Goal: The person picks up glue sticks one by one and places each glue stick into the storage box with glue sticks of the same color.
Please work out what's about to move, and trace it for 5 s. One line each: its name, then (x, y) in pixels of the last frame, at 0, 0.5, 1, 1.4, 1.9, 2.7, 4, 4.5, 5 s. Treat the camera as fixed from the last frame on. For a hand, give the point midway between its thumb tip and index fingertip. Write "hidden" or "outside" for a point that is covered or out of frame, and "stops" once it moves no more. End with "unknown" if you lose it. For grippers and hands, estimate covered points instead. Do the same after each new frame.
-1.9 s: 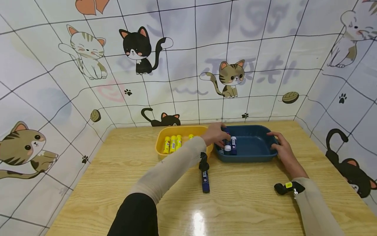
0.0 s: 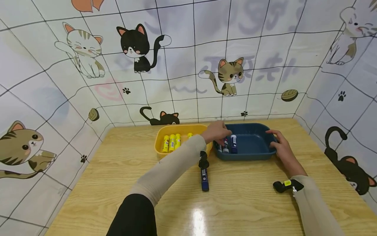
blue glue stick with white end: (204, 179) (204, 179) (204, 179) (204, 179) (204, 179) (204, 179) (196, 178) (193, 178) (194, 175)
left hand: (230, 135) (220, 136) (202, 149) (197, 154) (199, 161) (199, 174) (198, 171) (198, 172) (199, 168)

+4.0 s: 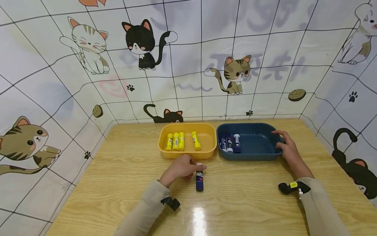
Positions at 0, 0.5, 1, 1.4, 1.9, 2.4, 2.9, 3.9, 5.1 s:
blue glue stick with white end: (200, 178) (197, 177) (198, 175) (201, 175) (201, 175) (201, 174) (202, 168) (227, 139) (247, 141)
left hand: (202, 171) (202, 172) (203, 168) (205, 167) (206, 166) (206, 165) (206, 159) (229, 132) (250, 137)

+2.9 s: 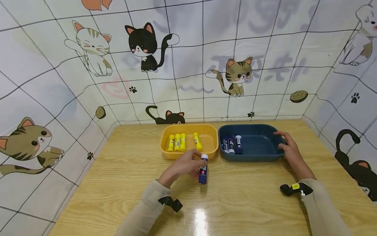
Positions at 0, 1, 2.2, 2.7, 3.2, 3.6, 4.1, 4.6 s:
blue glue stick with white end: (203, 169) (229, 140) (249, 142) (248, 146) (248, 148) (246, 145) stops
left hand: (207, 160) (231, 133) (252, 138) (251, 141) (250, 140) (249, 136) (243, 130) (229, 141)

